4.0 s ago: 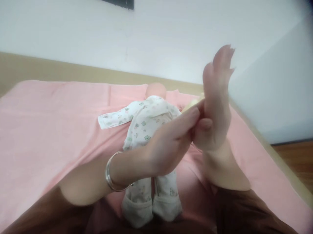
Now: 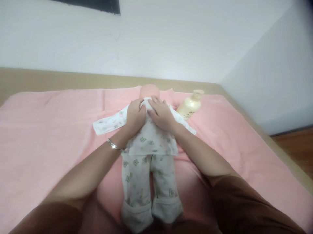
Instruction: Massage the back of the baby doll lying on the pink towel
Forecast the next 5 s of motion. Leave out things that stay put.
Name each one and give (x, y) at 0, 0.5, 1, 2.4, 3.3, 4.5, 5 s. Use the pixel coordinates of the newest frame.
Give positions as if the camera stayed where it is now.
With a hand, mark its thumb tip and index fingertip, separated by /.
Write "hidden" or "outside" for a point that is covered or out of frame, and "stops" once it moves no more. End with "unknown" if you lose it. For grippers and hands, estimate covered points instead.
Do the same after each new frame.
left hand: (143, 106)/(146, 100) (139, 109)/(144, 104) (138, 109)/(143, 104) (152, 116)/(149, 105) (143, 108)/(143, 103) (149, 113)/(151, 112) (146, 109)/(146, 106)
right hand: (149, 110)/(147, 101) (151, 110)/(146, 102) (146, 118)/(140, 110) (155, 107)/(157, 105) (153, 108)/(156, 99) (154, 107)/(153, 109) (152, 109)/(155, 105)

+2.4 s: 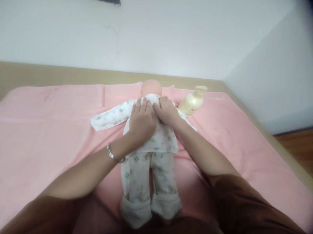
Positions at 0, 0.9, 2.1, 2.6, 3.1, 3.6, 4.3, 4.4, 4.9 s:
left hand: (152, 112)/(149, 101) (143, 104)/(144, 99) (149, 109)/(151, 108) (146, 105)/(146, 102) (146, 106)/(145, 101) (146, 107)/(145, 100) (149, 109)/(147, 102) (151, 111)/(148, 102) (146, 107)/(144, 102)
right hand: (156, 103)/(158, 102) (153, 104)/(156, 95) (154, 103)/(154, 105) (153, 105)/(156, 102) (152, 104)/(154, 104) (153, 104)/(154, 104) (154, 104)/(154, 98) (155, 102)/(155, 97) (152, 107)/(153, 101)

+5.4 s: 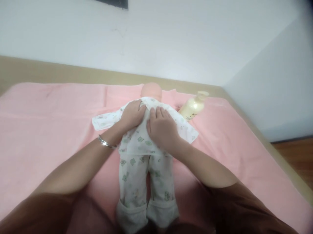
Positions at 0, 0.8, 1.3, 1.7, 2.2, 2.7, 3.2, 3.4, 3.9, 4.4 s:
right hand: (149, 120)/(153, 108) (153, 109)/(159, 101) (158, 106)/(154, 96) (155, 114)/(146, 98) (152, 114)/(146, 99) (149, 115)/(146, 101) (213, 76)/(220, 60) (205, 74)/(207, 61) (187, 79)/(183, 86) (184, 87)/(183, 90)

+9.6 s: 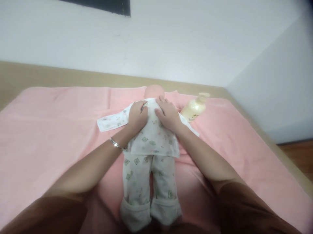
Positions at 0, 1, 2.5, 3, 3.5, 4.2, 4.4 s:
left hand: (145, 108)/(149, 103) (142, 106)/(147, 103) (150, 112)/(150, 103) (149, 110)/(149, 102) (152, 116)/(153, 108) (152, 113)/(154, 114) (150, 113)/(154, 112)
right hand: (156, 109)/(156, 101) (152, 114)/(146, 108) (154, 113)/(159, 103) (155, 112)/(155, 102) (155, 111)/(156, 101) (156, 110)/(159, 101) (155, 113)/(158, 105)

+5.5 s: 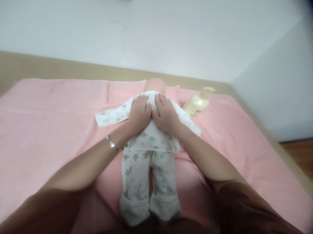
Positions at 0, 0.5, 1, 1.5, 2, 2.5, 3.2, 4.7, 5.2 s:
left hand: (147, 105)/(150, 98) (145, 100)/(148, 97) (152, 109)/(155, 100) (146, 102)/(147, 97) (153, 110)/(151, 100) (150, 106)/(149, 103) (148, 104)/(150, 106) (153, 110)/(153, 100) (151, 108)/(150, 99)
right hand: (152, 110)/(155, 97) (147, 122)/(146, 107) (156, 106)/(154, 98) (154, 107)/(154, 97) (156, 105)/(156, 95) (156, 107)/(158, 100) (156, 106)/(158, 107) (156, 107)/(156, 100) (157, 107)/(158, 100)

